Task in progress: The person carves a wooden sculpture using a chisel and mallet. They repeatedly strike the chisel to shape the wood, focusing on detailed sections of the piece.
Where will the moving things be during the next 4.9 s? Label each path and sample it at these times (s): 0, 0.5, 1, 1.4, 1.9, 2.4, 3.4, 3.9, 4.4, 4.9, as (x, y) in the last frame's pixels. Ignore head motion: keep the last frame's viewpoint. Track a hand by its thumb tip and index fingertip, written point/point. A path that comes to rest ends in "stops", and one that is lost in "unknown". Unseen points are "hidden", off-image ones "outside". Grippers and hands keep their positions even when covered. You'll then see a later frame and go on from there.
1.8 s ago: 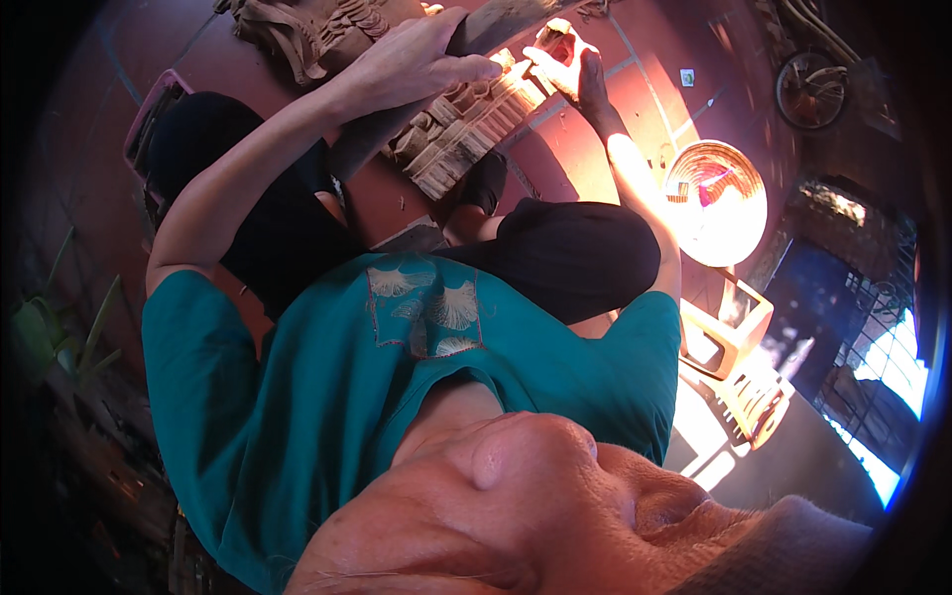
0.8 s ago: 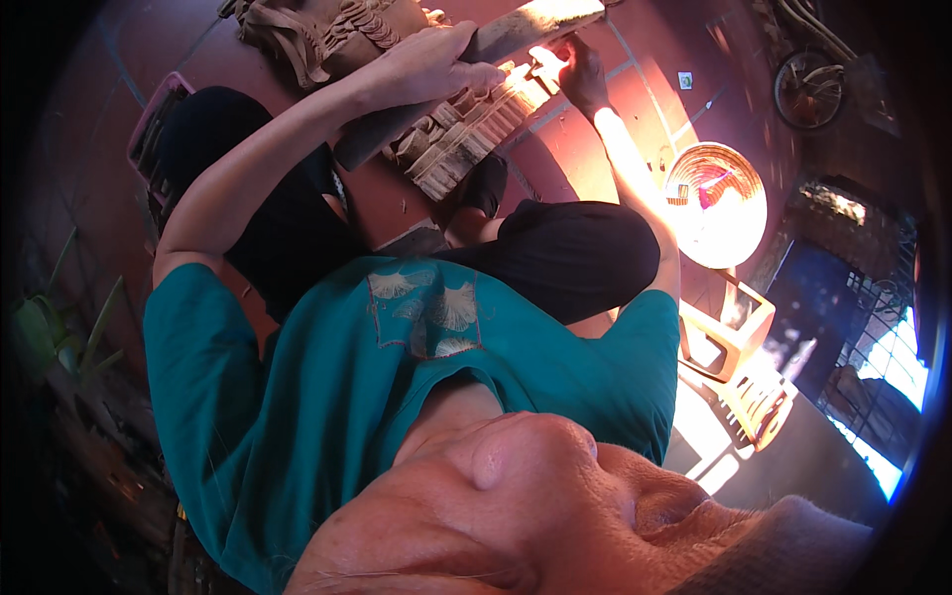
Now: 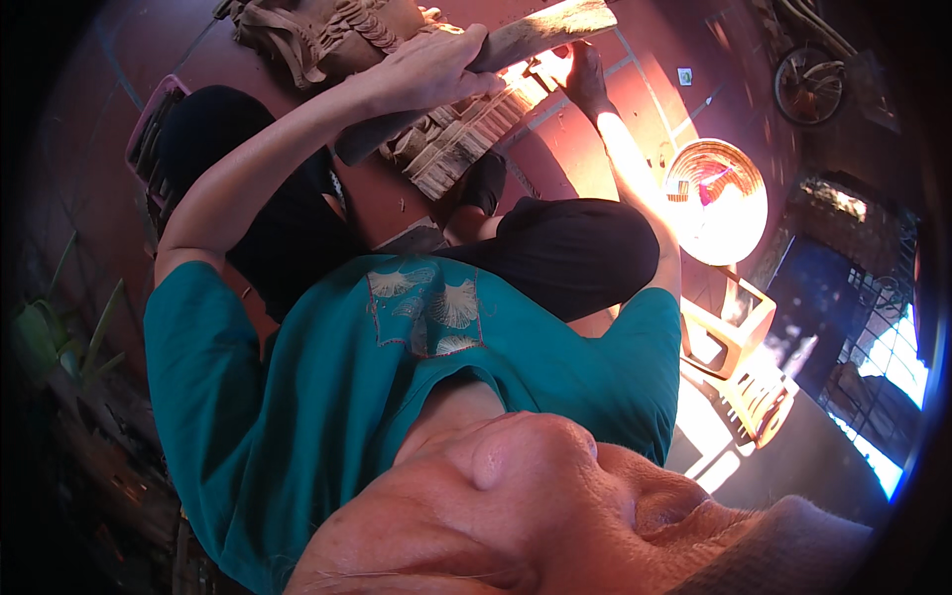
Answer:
long wooden mallet stick: (470, 65) (468, 59) (472, 54) (477, 44) (487, 39) (473, 47) (462, 66) (459, 53) (457, 58) (455, 65)
narrow-bladed chisel with wooden handle: (556, 57) (556, 51) (557, 44) (554, 41) (555, 41) (560, 39) (541, 62) (543, 50) (535, 51) (543, 58)
left hand: (505, 78)/(482, 36) (502, 73)/(471, 45) (510, 67)/(481, 39) (519, 58)/(491, 29) (519, 54)/(493, 20) (512, 62)/(481, 40) (496, 80)/(473, 42) (498, 66)/(479, 27) (493, 70)/(471, 33) (490, 83)/(463, 46)

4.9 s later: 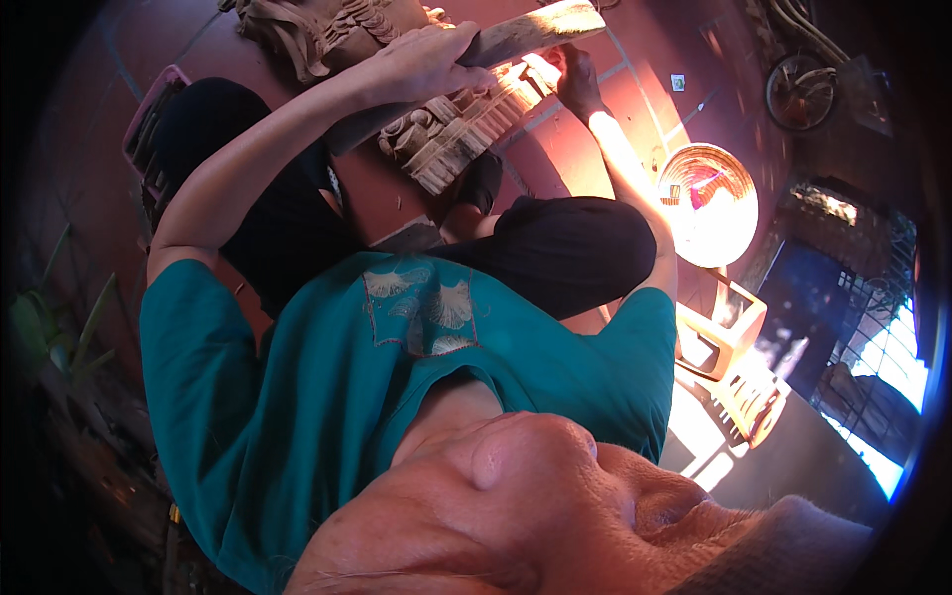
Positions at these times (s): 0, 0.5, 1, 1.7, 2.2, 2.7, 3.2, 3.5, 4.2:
long wooden mallet stick: (461, 61) (461, 55) (461, 58) (455, 50) (463, 49) (457, 61) (457, 58) (461, 50) (476, 45)
narrow-bladed chisel with wooden handle: (544, 59) (546, 50) (541, 52) (547, 49) (550, 50) (549, 55) (561, 49) (560, 43) (548, 49)
left hand: (495, 79)/(469, 43) (503, 69)/(477, 41) (494, 73)/(473, 39) (493, 64)/(467, 35) (503, 64)/(477, 38) (491, 75)/(468, 47) (495, 73)/(468, 46) (509, 62)/(478, 41) (507, 64)/(481, 29)

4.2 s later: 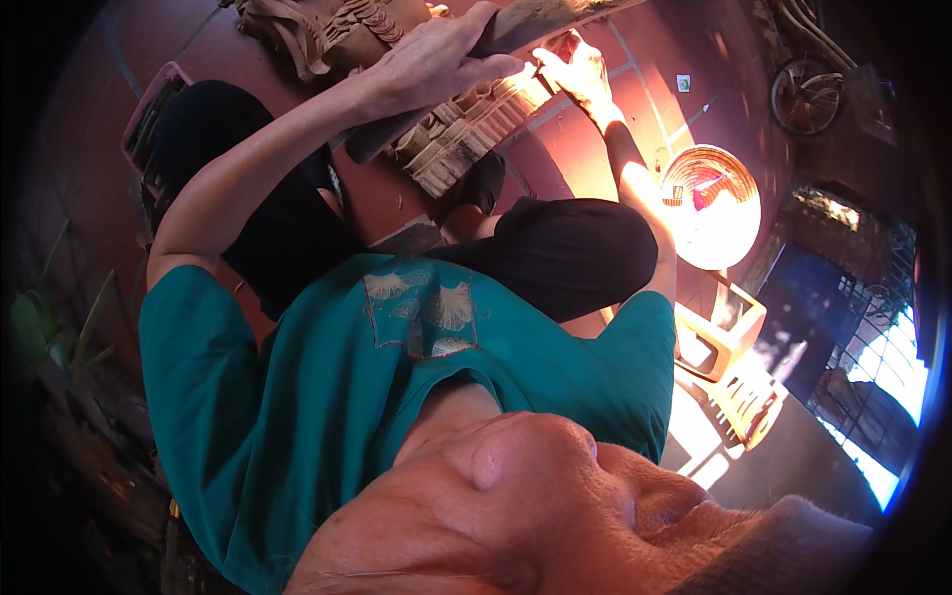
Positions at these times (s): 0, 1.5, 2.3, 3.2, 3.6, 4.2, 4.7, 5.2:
long wooden mallet stick: (483, 48) (477, 59) (475, 54) (448, 41) (393, 61) (366, 60) stops
narrow-bladed chisel with wooden handle: (556, 52) (570, 53) (565, 49) (574, 39) (566, 40) (574, 41) (573, 45) (595, 84)
left hand: (514, 69)/(488, 32) (512, 68)/(484, 44) (523, 61)/(492, 46) (506, 52)/(477, 27) (479, 42)/(454, 25) (447, 40)/(422, 32) (444, 44)/(423, 27) (429, 40)/(410, 41)
right hand: (535, 50)/(548, 40) (552, 44)/(566, 39) (543, 44)/(562, 49) (558, 45)/(568, 43) (551, 43)/(564, 41) (560, 40)/(567, 40) (563, 40)/(567, 46) (591, 76)/(602, 90)

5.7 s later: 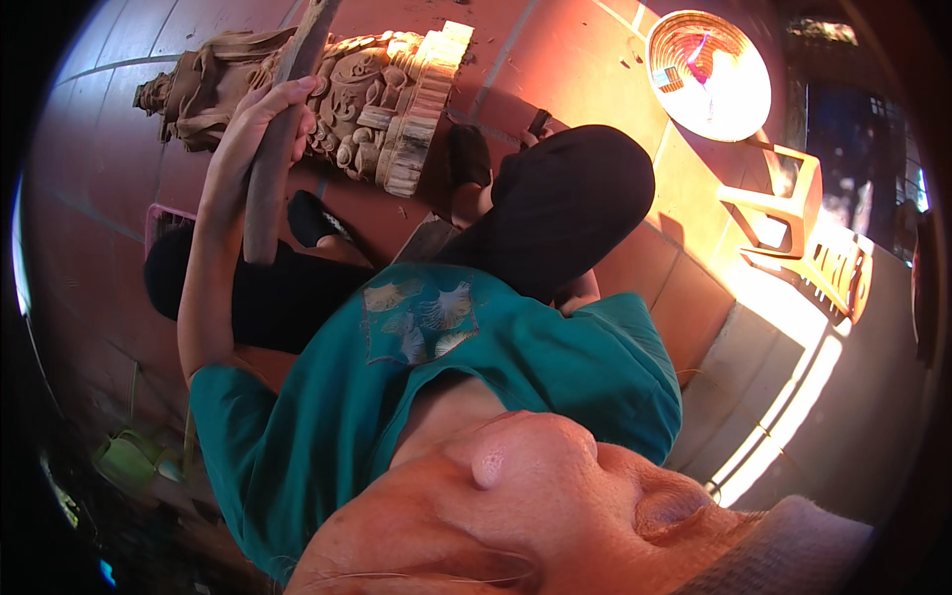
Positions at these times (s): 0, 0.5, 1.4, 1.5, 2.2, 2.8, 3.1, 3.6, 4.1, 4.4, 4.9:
long wooden mallet stick: (280, 126) (320, 100) (348, 163) (342, 168) (333, 161) (347, 137) (350, 120) (363, 100) (355, 98) (365, 108) (371, 102)
narrow-bladed chisel with wooden handle: (534, 128) (489, 100) hidden hidden hidden hidden hidden hidden hidden hidden hidden
wide-bladed chisel with wooden handle: hidden hidden hidden hidden (459, 6) (426, 13) (424, 17) (423, 27) (419, 28) (440, 11) (430, 27)
left hand: (307, 74)/(319, 81) (343, 74)/(346, 86) (351, 145)/(363, 143) (352, 149)/(360, 147) (357, 157)/(351, 152) (375, 155)/(354, 139) (382, 136)/(354, 119) (400, 107)/(365, 86) (390, 112)/(357, 89) (391, 122)/(368, 100) (401, 120)/(364, 94)
right hand: (515, 118)/(523, 120) (477, 111)/(485, 112) (606, 187)/(603, 193) (614, 174)/(609, 180) outside/(458, 1) (411, 33)/(414, 14) (412, 36)/(412, 18) (409, 46)/(408, 20) (410, 50)/(408, 25) (424, 29)/(430, 24) (413, 48)/(415, 36)

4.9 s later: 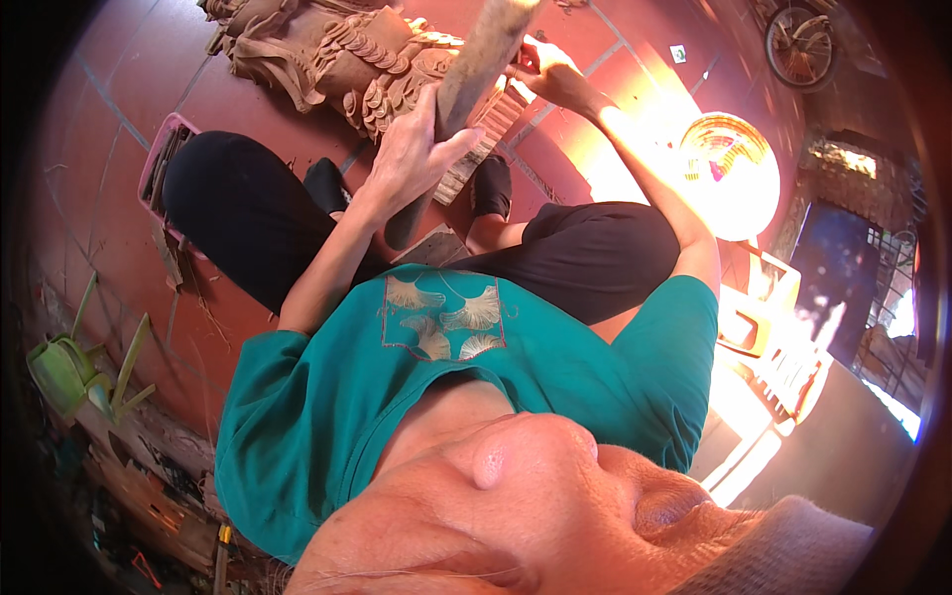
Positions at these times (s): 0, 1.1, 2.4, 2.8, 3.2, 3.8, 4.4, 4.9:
long wooden mallet stick: (454, 104) (430, 110) (428, 115) (435, 117) (438, 111) (434, 112) (443, 103) (419, 114)
wide-bladed chisel with wooden handle: (519, 55) (505, 60) (501, 55) (508, 62) (507, 57) (520, 47) (516, 51) (538, 41)
left hand: (478, 133)/(447, 93) (461, 131)/(431, 87) (455, 131)/(426, 93) (457, 136)/(432, 100) (459, 138)/(431, 103) (464, 135)/(434, 98) (476, 133)/(443, 97) (446, 127)/(431, 102)
right hand: (497, 68)/(500, 58) (492, 75)/(495, 53) (485, 73)/(487, 41) (487, 74)/(497, 55) (487, 69)/(500, 53) (503, 64)/(505, 42) (502, 58)/(508, 49) (520, 50)/(528, 39)

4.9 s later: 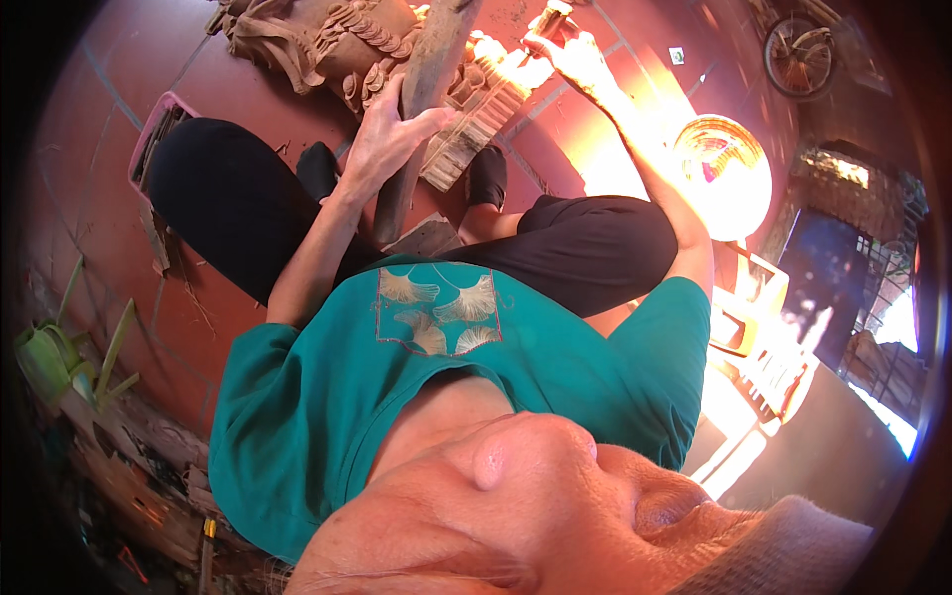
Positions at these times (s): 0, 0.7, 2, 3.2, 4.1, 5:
long wooden mallet stick: (421, 98) (428, 101) (413, 73) (454, 55) (392, 59) (350, 73)
wide-bladed chisel with wooden handle: (541, 33) (554, 48) (548, 44) (558, 46) (554, 37) (570, 33)
left hand: (448, 111)/(433, 86) (455, 120)/(437, 101) (500, 59)/outside (510, 60)/(497, 9) (480, 28)/outside (434, 35)/(421, 14)
right hand: (523, 40)/(531, 30) (538, 41)/(541, 48) (532, 43)/(532, 51) (545, 49)/(551, 41) (532, 36)/(543, 42) (559, 27)/(557, 30)

